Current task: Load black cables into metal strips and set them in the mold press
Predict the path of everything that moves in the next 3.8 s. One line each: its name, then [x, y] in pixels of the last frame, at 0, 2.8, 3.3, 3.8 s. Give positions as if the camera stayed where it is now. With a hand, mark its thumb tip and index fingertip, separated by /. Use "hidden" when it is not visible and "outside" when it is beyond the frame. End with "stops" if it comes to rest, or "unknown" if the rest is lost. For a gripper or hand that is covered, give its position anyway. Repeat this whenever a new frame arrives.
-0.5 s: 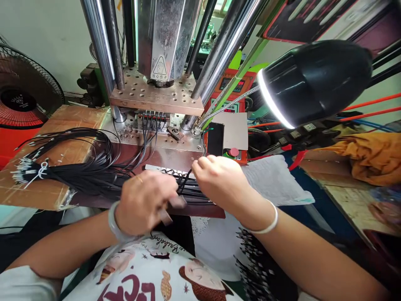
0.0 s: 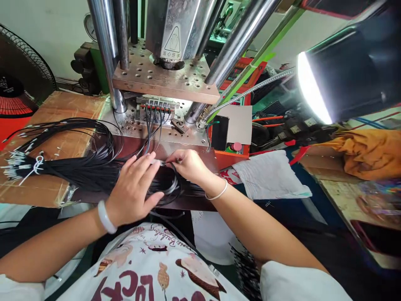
slotted metal strip: [160, 163] [168, 160] [158, 108] [157, 113]
bunch of black cables: [167, 181] [172, 180] [151, 130] [149, 135]
right hand: [169, 162]/[165, 163] [188, 163]/[188, 162] [179, 108]/[174, 107] [171, 117]/[165, 110]

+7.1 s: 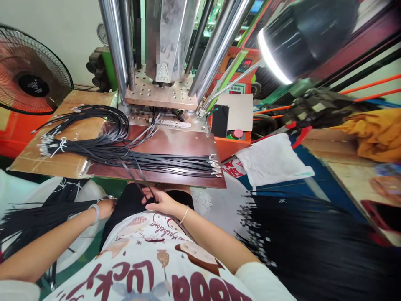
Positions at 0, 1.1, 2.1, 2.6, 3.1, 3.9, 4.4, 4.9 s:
bunch of black cables: [179, 165] [179, 165] [186, 161] [196, 136] [172, 141] [161, 137] [172, 153] [175, 155]
left hand: [120, 209]/[119, 209] [185, 114]/[191, 109] [171, 156]/[169, 153] [195, 143]/[186, 144] [186, 126]/[191, 130] [177, 125]/[177, 126] [170, 136]/[175, 138] [167, 140]/[174, 141]
right hand: [146, 210]/[143, 194] [176, 128]/[173, 129] [248, 153]/[245, 152] [216, 141]/[211, 130] [177, 133]/[170, 128] [182, 136]/[182, 138] [189, 145]/[185, 148] [190, 145]/[185, 147]

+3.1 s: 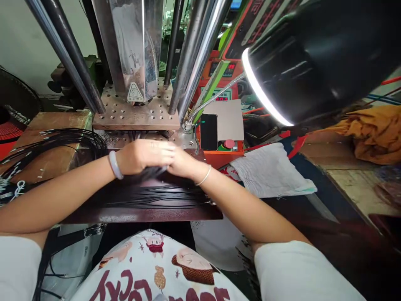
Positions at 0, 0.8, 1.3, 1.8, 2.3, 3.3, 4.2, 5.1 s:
bunch of black cables: [152, 173] [141, 164] [155, 182] [158, 183] [162, 188] [153, 183] [132, 191] [140, 189]
left hand: [164, 163]/[171, 165] [156, 153]/[157, 151] [151, 164]/[157, 165] [148, 167]/[158, 167] [152, 170]/[160, 172] [152, 164]/[153, 162] [124, 161]/[125, 159] [129, 164]/[130, 162]
right hand: [159, 159]/[151, 153] [165, 161]/[166, 163] [173, 173]/[170, 176] [174, 174]/[169, 176] [181, 171]/[171, 172] [165, 168]/[158, 167] [139, 177]/[142, 180] [144, 169]/[139, 167]

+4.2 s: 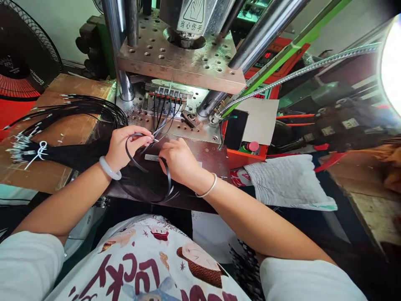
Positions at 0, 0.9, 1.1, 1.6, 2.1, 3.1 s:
slotted metal strip: [154, 158] [154, 158] [154, 158] [154, 158] [154, 158] [170, 153]
bunch of black cables: [154, 171] [162, 171] [163, 171] [167, 176] [174, 174] [172, 175]
left hand: [151, 138]/[151, 136] [155, 143]/[155, 141] [167, 144]/[167, 146] [153, 158]/[152, 158] [158, 153]/[160, 146] [134, 126]/[135, 127]
right hand: [160, 159]/[161, 163] [167, 152]/[161, 149] [170, 145]/[167, 149] [168, 158]/[163, 160] [230, 207]/[225, 206] [184, 156]/[178, 157]

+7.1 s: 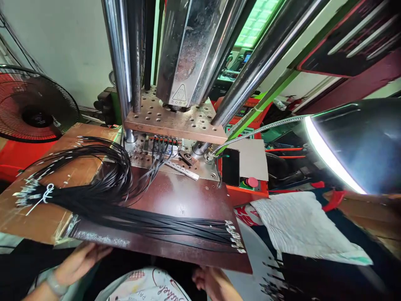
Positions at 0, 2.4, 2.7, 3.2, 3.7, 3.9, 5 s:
bunch of black cables: [194, 230] [194, 230] [194, 230] [194, 230] [194, 230] [194, 230] [205, 214]
left hand: [100, 245]/[110, 239] [106, 231]/[108, 225] [108, 228]/[107, 221] [107, 229]/[109, 224] [106, 290]/[111, 281] [100, 282]/[112, 279] [193, 223]/[179, 217]

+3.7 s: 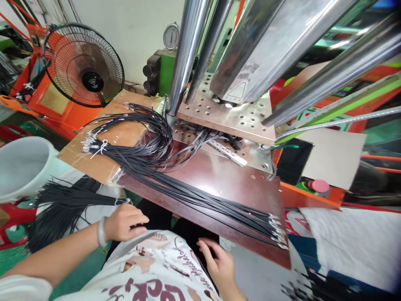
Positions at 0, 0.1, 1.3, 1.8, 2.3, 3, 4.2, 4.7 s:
bunch of black cables: [235, 214] [235, 214] [254, 197] [258, 186] [242, 183] [210, 158] [217, 200] [219, 204]
left hand: [145, 226]/[148, 221] [146, 218]/[154, 219] [243, 198]/[225, 190] [251, 197]/[234, 187] [273, 174]/[276, 184] [242, 157]/[238, 153] [220, 176]/[228, 186] [221, 184]/[222, 186]
right hand: [205, 247]/[202, 245] [222, 240]/[212, 236] [307, 222]/[312, 217] [275, 203]/[279, 188] unknown

